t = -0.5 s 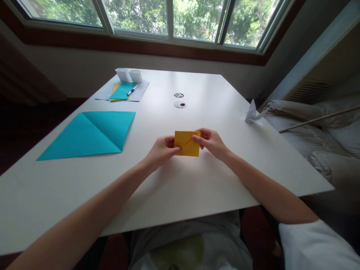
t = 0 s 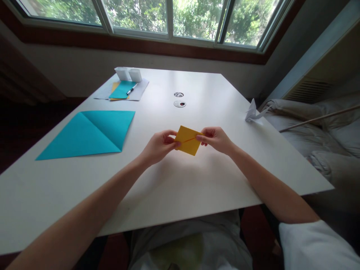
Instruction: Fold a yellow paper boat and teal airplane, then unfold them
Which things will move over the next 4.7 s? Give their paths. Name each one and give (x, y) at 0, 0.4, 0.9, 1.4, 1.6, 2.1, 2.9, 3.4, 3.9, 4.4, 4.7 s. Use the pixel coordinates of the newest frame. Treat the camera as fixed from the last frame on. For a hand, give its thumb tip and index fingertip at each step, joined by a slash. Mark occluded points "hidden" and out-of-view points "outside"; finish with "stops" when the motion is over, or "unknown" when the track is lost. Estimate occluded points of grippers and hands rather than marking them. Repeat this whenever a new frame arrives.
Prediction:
yellow folded paper: (188, 140) (192, 156) (185, 147) (186, 144) (188, 144) stops
left hand: (182, 145)/(182, 137) (182, 153)/(186, 154) (182, 153)/(185, 153) (185, 159)/(190, 159) (185, 161)/(189, 160) (185, 163)/(189, 161) (179, 156)/(183, 154) (179, 152)/(182, 152) (180, 150)/(181, 152) (177, 147)/(180, 150) (175, 147)/(179, 150)
right hand: (196, 138)/(198, 140) (193, 147)/(197, 149) (192, 150)/(190, 151) (191, 151)/(192, 146) (191, 150)/(193, 142) (193, 140)/(196, 135) (196, 147)/(191, 148) (195, 153)/(191, 149) (194, 145)/(192, 147) (197, 148)/(194, 150) (198, 146)/(195, 149)

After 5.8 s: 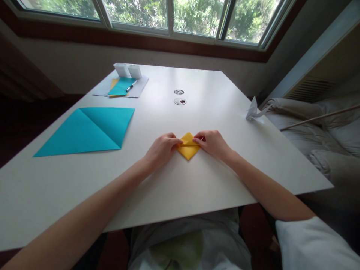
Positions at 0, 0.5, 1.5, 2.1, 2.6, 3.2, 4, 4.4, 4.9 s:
yellow folded paper: (188, 146) (189, 147) (189, 148) (189, 146) (188, 147) (185, 137) (187, 146) stops
left hand: (177, 144)/(184, 144) (179, 147)/(185, 147) (178, 151)/(183, 149) (175, 151)/(185, 148) (175, 147)/(180, 136) (176, 136)/(176, 136) (176, 142)/(178, 144) (177, 142)/(178, 144) (175, 142)/(175, 145)
right hand: (195, 140)/(194, 140) (195, 140)/(195, 142) (193, 143)/(194, 140) (200, 143)/(199, 142) (199, 141)/(192, 140) (200, 143)/(191, 140) (198, 144)/(198, 145) (198, 145)/(198, 144) (198, 145)/(202, 146)

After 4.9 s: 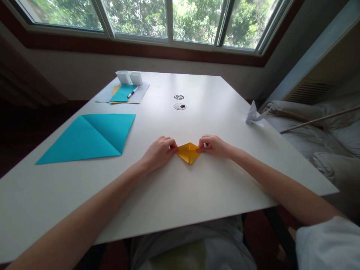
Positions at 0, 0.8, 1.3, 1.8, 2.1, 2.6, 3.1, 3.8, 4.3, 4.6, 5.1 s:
left hand: (176, 148)/(176, 151) (176, 148)/(176, 151) (173, 149)/(175, 151) (175, 149)/(179, 148) (186, 164)/(190, 161) (194, 170)/(194, 159) (194, 170)/(194, 161) (190, 168)/(192, 159) (178, 151)/(182, 151) (178, 151)/(181, 154) (177, 157)/(178, 159)
right hand: (198, 151)/(203, 151) (199, 152)/(190, 156) (199, 150)/(192, 144) (199, 150)/(197, 149) (199, 150)/(197, 148) (198, 150)/(196, 147) (187, 142)/(189, 141) (196, 154)/(191, 154) (197, 155)/(192, 155) (199, 155)/(193, 154) (200, 155)/(197, 157)

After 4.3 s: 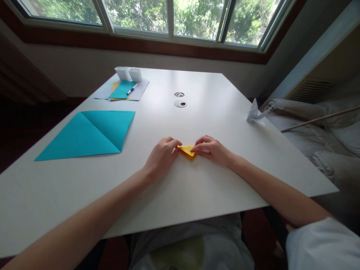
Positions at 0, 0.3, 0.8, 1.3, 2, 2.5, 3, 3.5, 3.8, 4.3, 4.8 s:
yellow folded paper: (188, 152) (189, 153) (189, 153) (190, 152) (190, 153) (192, 153) (189, 153) (189, 153) (192, 138) (189, 146) (191, 145)
left hand: (178, 149)/(182, 149) (178, 148)/(181, 151) (176, 155)/(178, 157) (181, 160)/(188, 154) (178, 165)/(190, 159) (180, 165)/(190, 160) (174, 165)/(188, 158) (174, 147)/(179, 139) (191, 149)/(189, 150) (188, 146)/(185, 141) (192, 147)/(190, 139)
right hand: (197, 153)/(191, 153) (198, 153)/(193, 151) (200, 153)/(197, 154) (194, 153)/(193, 151) (201, 152)/(200, 150) (201, 150)/(199, 146) (197, 152)/(200, 152) (198, 153)/(199, 150) (200, 146)/(198, 143) (195, 150)/(193, 136) (198, 144)/(199, 134)

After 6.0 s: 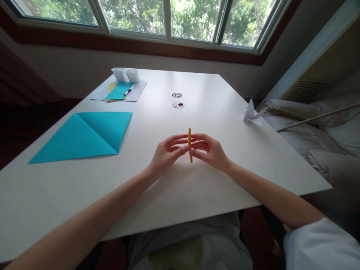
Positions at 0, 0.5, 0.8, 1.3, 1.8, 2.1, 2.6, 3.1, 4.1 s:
left hand: (190, 147)/(190, 136) (184, 140)/(184, 137) (185, 142)/(183, 136) (187, 146)/(183, 137) (185, 141)/(182, 140) (189, 147)/(184, 145) (189, 150)/(185, 146) (183, 141)/(181, 144) (184, 148)/(181, 144)
right hand: (191, 154)/(190, 138) (197, 141)/(194, 135) (195, 147)/(191, 135) (199, 139)/(195, 140) (196, 145)/(197, 142) (196, 146)/(195, 145) (201, 145)/(196, 144) (197, 145)/(195, 144) (200, 142)/(198, 139)

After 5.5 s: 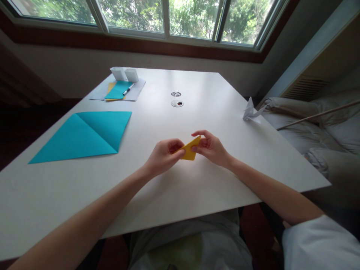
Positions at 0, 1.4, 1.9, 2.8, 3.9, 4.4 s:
yellow folded paper: (190, 149) (190, 144) (186, 142) (190, 147) (189, 152) (188, 153)
left hand: (186, 151)/(187, 152) (185, 146)/(189, 141) (183, 145)/(183, 141) (189, 147)/(190, 144) (185, 146)/(187, 145) (181, 148)/(183, 146)
right hand: (193, 148)/(193, 136) (195, 144)/(193, 136) (195, 147)/(192, 141) (195, 143)/(194, 143) stops

